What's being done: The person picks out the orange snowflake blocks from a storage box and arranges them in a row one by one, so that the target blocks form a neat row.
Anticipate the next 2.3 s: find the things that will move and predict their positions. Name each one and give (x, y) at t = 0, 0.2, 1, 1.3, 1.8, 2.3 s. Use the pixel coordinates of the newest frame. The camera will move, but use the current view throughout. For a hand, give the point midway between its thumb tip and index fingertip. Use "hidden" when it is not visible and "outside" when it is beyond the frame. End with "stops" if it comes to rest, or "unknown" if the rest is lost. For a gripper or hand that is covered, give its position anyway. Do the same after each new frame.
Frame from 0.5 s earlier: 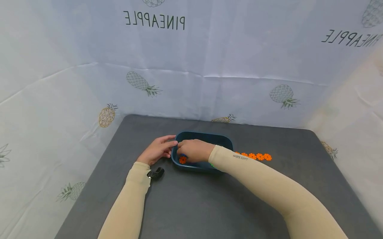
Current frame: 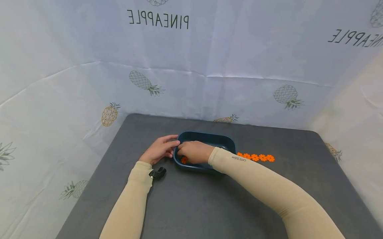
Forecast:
orange snowflake block: (184, 160) (184, 160) (194, 147) (199, 144) (217, 141) (250, 143)
right hand: (181, 162) (181, 162) (191, 152) (196, 149) (216, 142) (250, 145)

